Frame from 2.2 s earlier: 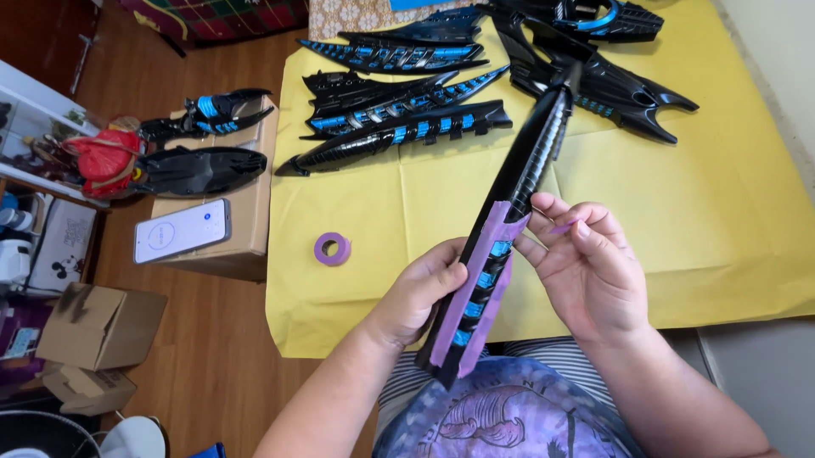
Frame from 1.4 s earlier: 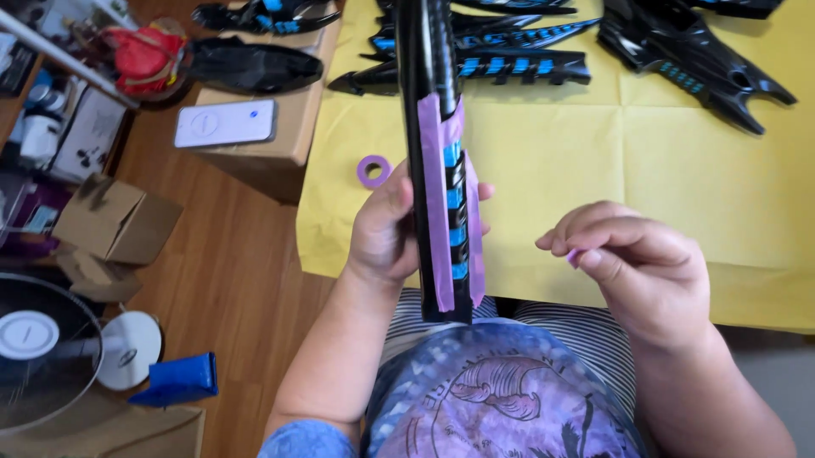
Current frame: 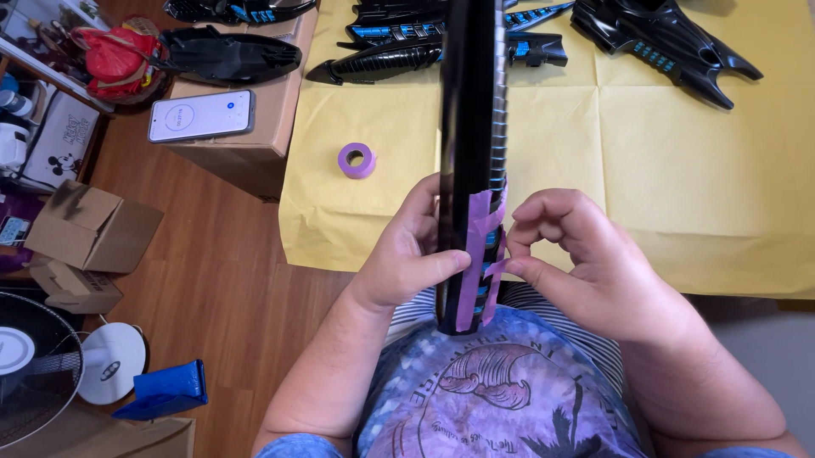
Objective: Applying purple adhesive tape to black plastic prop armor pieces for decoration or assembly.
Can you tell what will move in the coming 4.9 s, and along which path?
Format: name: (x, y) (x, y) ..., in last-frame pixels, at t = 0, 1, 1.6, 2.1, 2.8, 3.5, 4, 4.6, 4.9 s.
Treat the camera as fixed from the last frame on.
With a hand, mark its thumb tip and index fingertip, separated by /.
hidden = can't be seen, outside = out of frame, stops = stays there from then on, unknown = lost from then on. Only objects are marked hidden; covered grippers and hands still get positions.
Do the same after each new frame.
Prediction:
long black armor piece with blue accents and purple tape: (474, 146) (494, 153) (487, 152) (449, 139) (375, 127) (394, 129) stops
short strip of purple tape: (497, 267) (492, 264) (502, 264) (500, 277) (518, 277) (501, 264) stops
left hand: (468, 256)/(466, 182) (480, 260)/(474, 182) (492, 272)/(470, 185) (481, 292)/(449, 199) (483, 282)/(433, 215) (496, 294)/(468, 235) stops
right hand: (512, 262)/(524, 221) (508, 265)/(522, 239) (499, 270)/(523, 243) (503, 280)/(514, 270) (531, 279)/(555, 284) (508, 268)/(534, 270) stops

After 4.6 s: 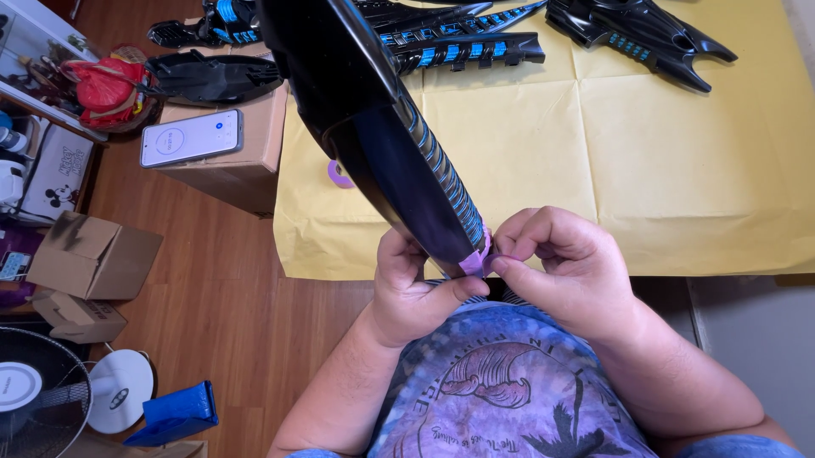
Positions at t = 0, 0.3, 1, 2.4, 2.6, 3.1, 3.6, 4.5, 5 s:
long black armor piece with blue accents and purple tape: (376, 140) (377, 140) (386, 141) (394, 142) (400, 144) (413, 148) (429, 161) (478, 128) (517, 100)
short strip of purple tape: (486, 261) (486, 260) (483, 260) (480, 252) (477, 253) (474, 262) (472, 260) (491, 237) (514, 218)
left hand: (485, 288)/(456, 239) (485, 290)/(456, 240) (487, 289)/(463, 249) (479, 268)/(428, 200) (471, 269)/(428, 198) (472, 279)/(439, 198) (462, 267)/(443, 197) (477, 236)/(469, 163) (506, 218)/(502, 138)
right hand: (495, 263)/(520, 263) (495, 263)/(520, 263) (492, 263)/(517, 265) (495, 249)/(498, 252) (492, 251)/(495, 254) (491, 250)/(497, 252) (483, 245)/(490, 242) (499, 224)/(494, 230) (494, 224)/(508, 215)

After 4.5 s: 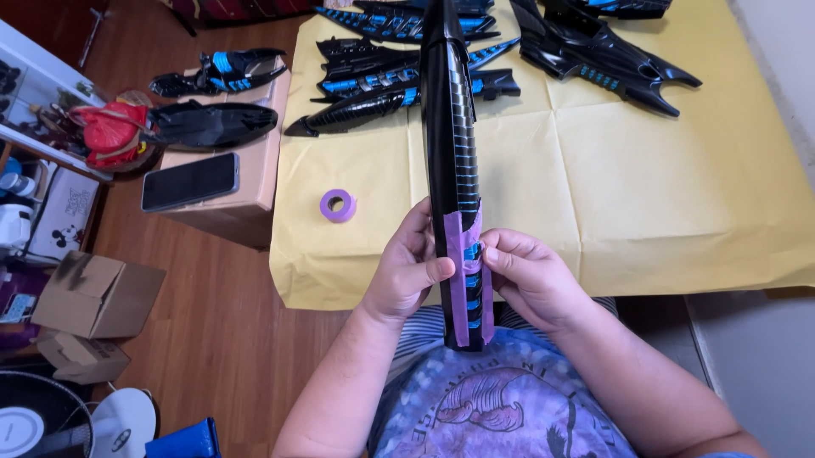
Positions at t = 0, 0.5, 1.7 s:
long black armor piece with blue accents and purple tape: (453, 165) (490, 137) (515, 174)
short strip of purple tape: (472, 267) (494, 247) (479, 194)
left hand: (458, 268)/(448, 198) (486, 249)/(478, 172) (501, 169)/(518, 175)
right hand: (480, 254)/(476, 260) (476, 254)/(489, 244) (587, 169)/(582, 142)

